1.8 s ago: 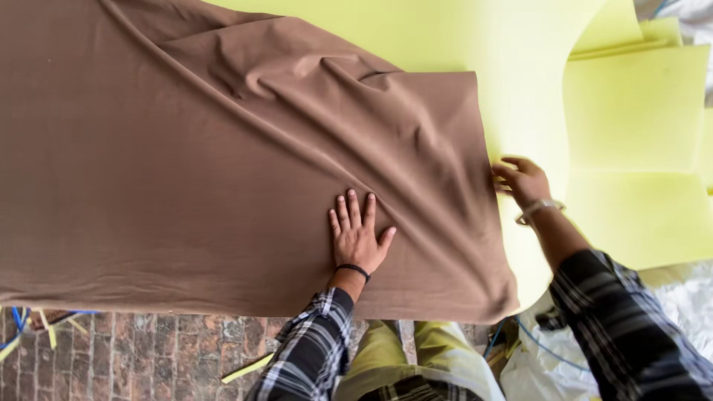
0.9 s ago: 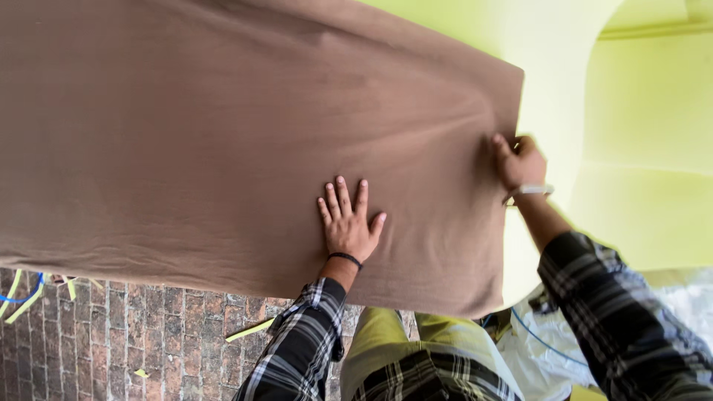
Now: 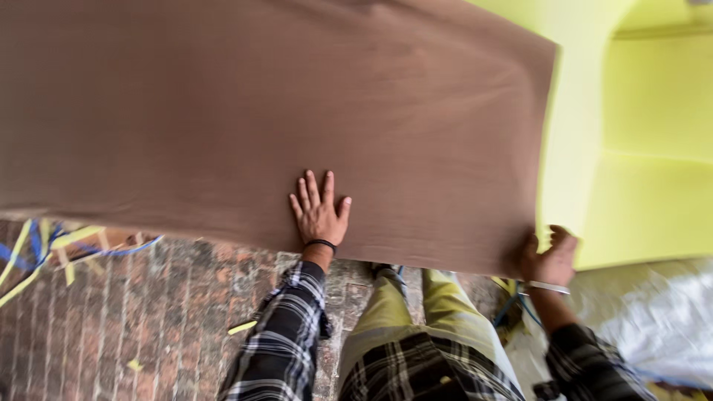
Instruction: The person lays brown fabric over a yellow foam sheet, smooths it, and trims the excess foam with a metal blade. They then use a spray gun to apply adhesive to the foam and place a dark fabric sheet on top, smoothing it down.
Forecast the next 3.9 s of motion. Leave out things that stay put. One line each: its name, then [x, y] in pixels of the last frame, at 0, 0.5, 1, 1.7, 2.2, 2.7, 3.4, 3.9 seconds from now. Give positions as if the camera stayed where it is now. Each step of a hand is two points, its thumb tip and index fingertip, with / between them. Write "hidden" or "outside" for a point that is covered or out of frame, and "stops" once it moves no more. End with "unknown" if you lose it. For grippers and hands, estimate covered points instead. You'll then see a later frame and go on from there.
brown fabric sheet: [267, 128] [267, 128] [267, 128] [267, 128] [267, 128] [267, 128] [204, 52] [192, 52]
left hand: [349, 199]/[328, 171] [320, 222]/[300, 191] [219, 166]/[194, 139] outside [40, 104]/[7, 93] [178, 60]/[166, 26] outside outside
right hand: [532, 231]/[552, 223] [370, 197]/[365, 170] [259, 166]/[247, 140] [82, 142]/[82, 111] [163, 141]/[176, 110] [209, 97]/[219, 87] outside outside

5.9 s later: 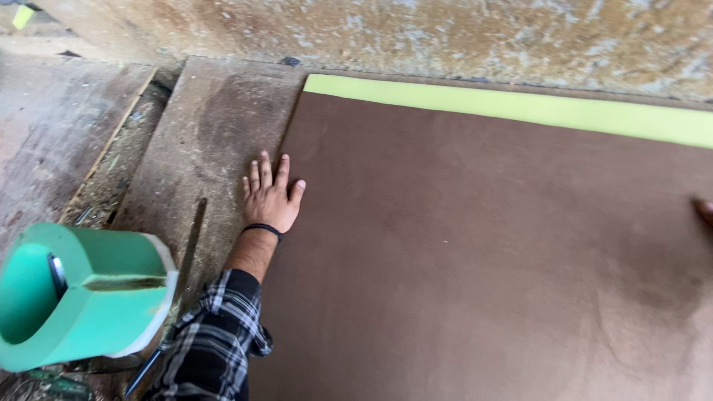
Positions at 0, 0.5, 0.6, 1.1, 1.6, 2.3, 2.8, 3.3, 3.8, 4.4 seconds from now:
brown fabric sheet: [501, 267] [501, 267] [501, 267] outside outside outside outside outside outside outside
left hand: [308, 179]/[285, 150] outside outside outside outside outside outside outside outside outside

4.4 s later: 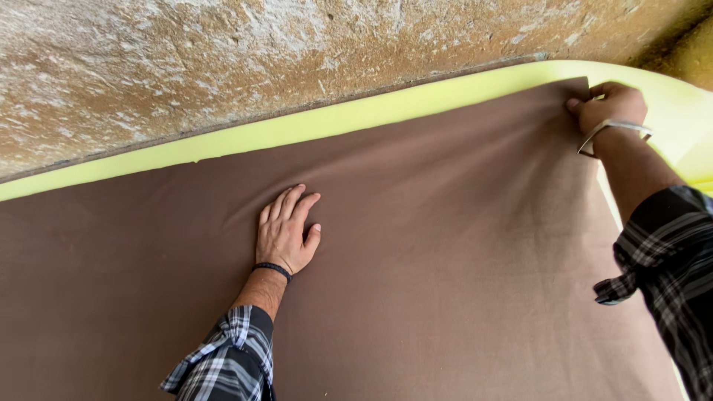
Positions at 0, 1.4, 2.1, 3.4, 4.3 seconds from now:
brown fabric sheet: [345, 290] [340, 276] stops
left hand: [316, 227]/[315, 194] [332, 174]/[316, 138] [332, 181]/[316, 145] outside [253, 242]/[241, 203]
right hand: [566, 102]/[584, 94] [454, 165]/[455, 130] [471, 219]/[520, 174] outside [250, 256]/[274, 209]

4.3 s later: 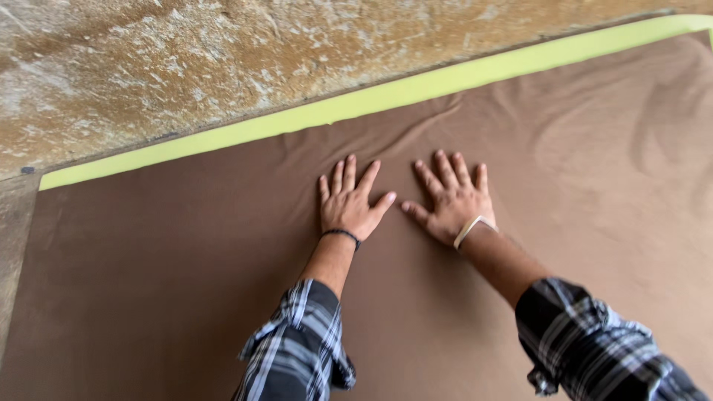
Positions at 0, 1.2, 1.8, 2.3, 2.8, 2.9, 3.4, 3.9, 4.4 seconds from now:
brown fabric sheet: [401, 267] [395, 248] [368, 265] stops
left hand: [392, 196]/[375, 159] [379, 165]/[358, 131] [365, 181]/[354, 146] [265, 165]/[240, 138] [229, 217]/[228, 181] [171, 213]/[163, 182] [106, 216]/[81, 200] outside outside
right hand: [405, 204]/[421, 159] [438, 93]/[444, 90] [370, 163]/[381, 121] [336, 175]/[347, 132] [264, 185]/[264, 147] [265, 184]/[265, 146] [273, 172]/[276, 135] unknown

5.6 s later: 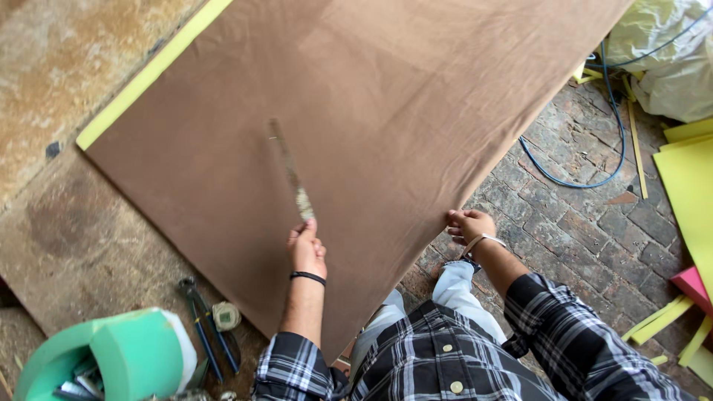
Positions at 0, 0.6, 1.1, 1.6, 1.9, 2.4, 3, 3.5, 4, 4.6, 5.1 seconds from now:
long metal blade: [290, 173] [417, 112] [586, 1] outside outside outside outside outside outside outside outside
left hand: [309, 219]/[306, 227] [423, 173]/[420, 180] [555, 100]/[551, 104] [576, 16]/[568, 1] outside outside outside outside outside outside outside
right hand: [447, 206]/[452, 212] [514, 129]/[526, 125] [574, 88]/[559, 91] outside/[646, 3] outside outside outside outside outside outside outside

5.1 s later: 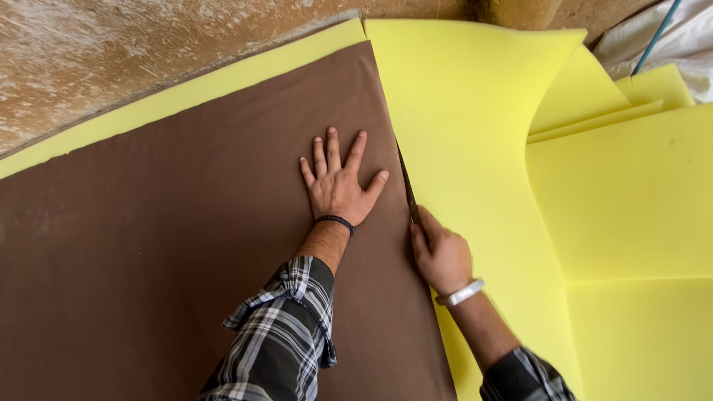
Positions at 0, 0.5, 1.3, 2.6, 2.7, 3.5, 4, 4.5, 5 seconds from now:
long metal blade: [407, 184] [437, 309] outside outside outside outside outside outside [517, 341]
yellow foam offcut: [474, 184] [474, 184] [474, 184] [474, 184] [474, 184] [493, 260] [486, 230] outside [637, 354]
left hand: [383, 175]/[361, 133] [383, 168]/[360, 127] outside/[421, 365] outside outside outside outside outside outside
right hand: [418, 240]/[421, 222] [449, 370]/[452, 344] outside outside outside outside outside outside outside

